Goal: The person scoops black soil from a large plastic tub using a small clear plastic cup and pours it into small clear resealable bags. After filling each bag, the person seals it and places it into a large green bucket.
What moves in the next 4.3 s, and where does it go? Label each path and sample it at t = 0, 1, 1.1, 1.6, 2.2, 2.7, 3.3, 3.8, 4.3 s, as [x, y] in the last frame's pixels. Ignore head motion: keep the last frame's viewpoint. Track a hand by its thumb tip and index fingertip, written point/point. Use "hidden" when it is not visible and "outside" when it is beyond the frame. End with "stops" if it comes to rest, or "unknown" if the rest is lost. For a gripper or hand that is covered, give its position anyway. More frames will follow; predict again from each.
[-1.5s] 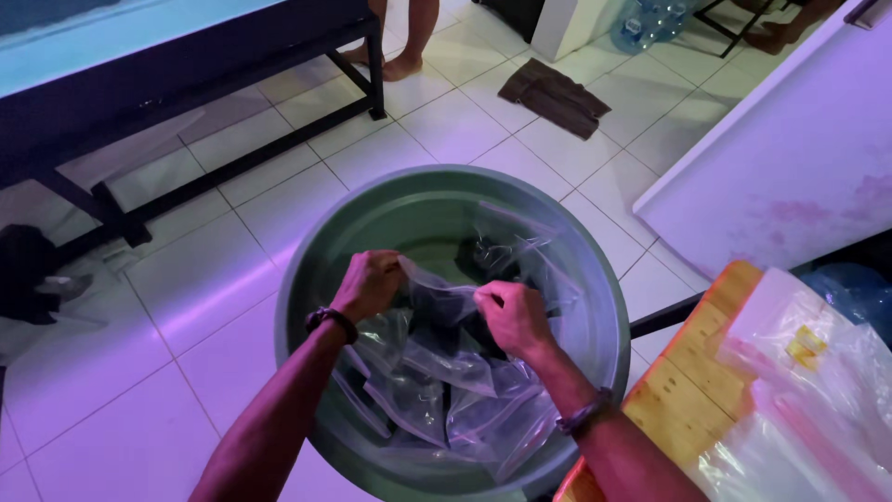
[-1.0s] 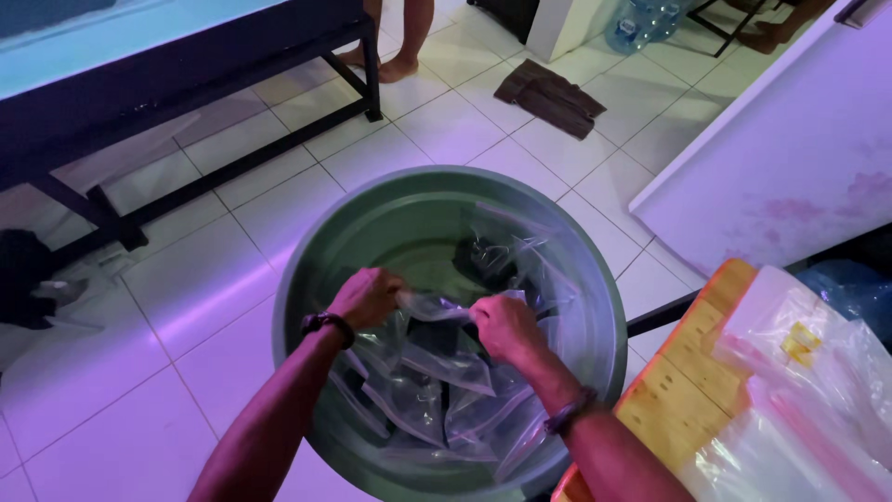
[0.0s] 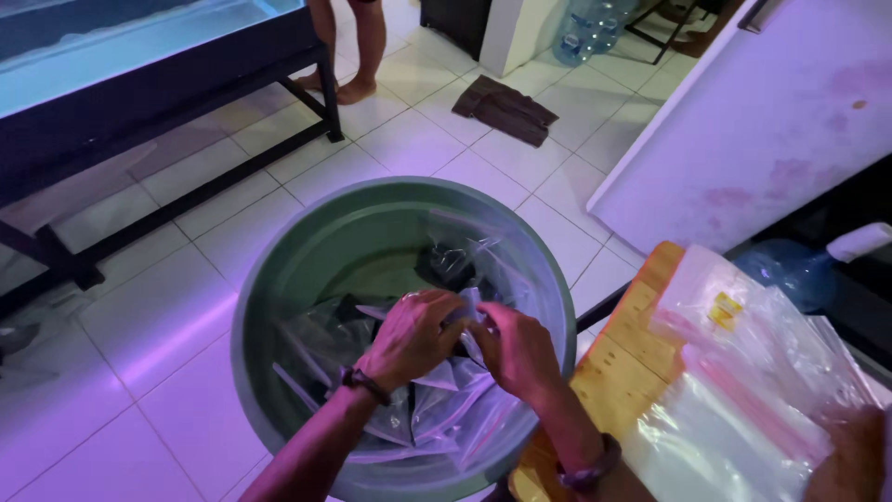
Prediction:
clear resealable bag with red zip strip: [711, 443] [711, 443] [711, 443] [711, 443] [747, 499] [761, 491] [744, 463] outside outside
left hand: [464, 326]/[464, 313] [799, 480]/[815, 478] [801, 479]/[803, 468] [698, 388]/[696, 350] [766, 417]/[768, 404] [805, 427]/[798, 401] [815, 468]/[795, 469] [829, 480]/[824, 477] outside
right hand: [465, 322]/[475, 309] [794, 463]/[784, 444] [799, 471]/[790, 450] [790, 467]/[796, 459] [807, 466]/[857, 449] [799, 473]/[787, 470] [806, 475]/[801, 483] outside outside

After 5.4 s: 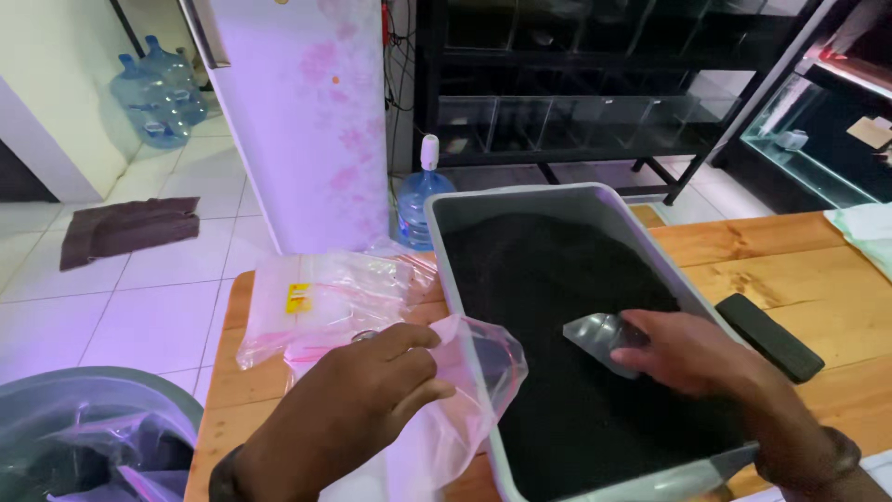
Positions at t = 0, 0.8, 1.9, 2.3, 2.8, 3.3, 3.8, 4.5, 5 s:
clear resealable bag with red zip strip: [453, 404] [477, 378] [480, 372] [485, 373] [480, 367] [490, 374] [482, 383] [486, 368] [484, 371]
clear plastic scoop cup: [608, 343] [590, 325] [571, 261] [548, 253] [583, 272] [542, 322] [529, 326] [553, 269] [586, 265]
left hand: [448, 391]/[427, 382] [467, 377]/[438, 373] [471, 371]/[448, 365] [476, 373]/[452, 363] [479, 358]/[460, 357] [486, 353]/[477, 349] [492, 357]/[484, 336] [483, 359]/[479, 358] [483, 358]/[476, 355]
right hand: [617, 355]/[622, 318] [594, 366]/[591, 312] [579, 290]/[570, 253] [545, 290]/[547, 246] [587, 314]/[579, 262] [567, 354]/[537, 307] [577, 355]/[529, 314] [557, 310]/[555, 271] [577, 301]/[580, 259]

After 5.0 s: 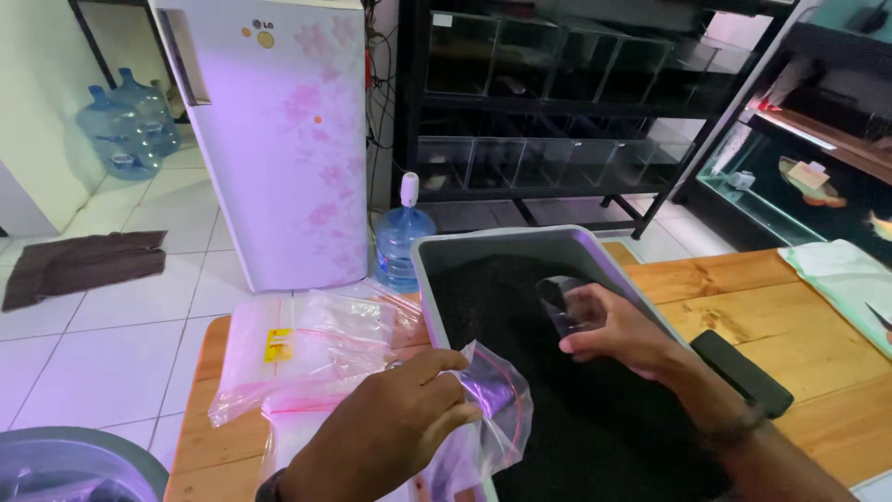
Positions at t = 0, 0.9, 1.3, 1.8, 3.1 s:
clear plastic scoop cup: [569, 308] [509, 377] [527, 361] [577, 348] [532, 367]
right hand: [563, 345]/[562, 302] [559, 409]/[510, 355] [557, 411]/[510, 333] [597, 384]/[585, 340] [562, 412]/[519, 340]

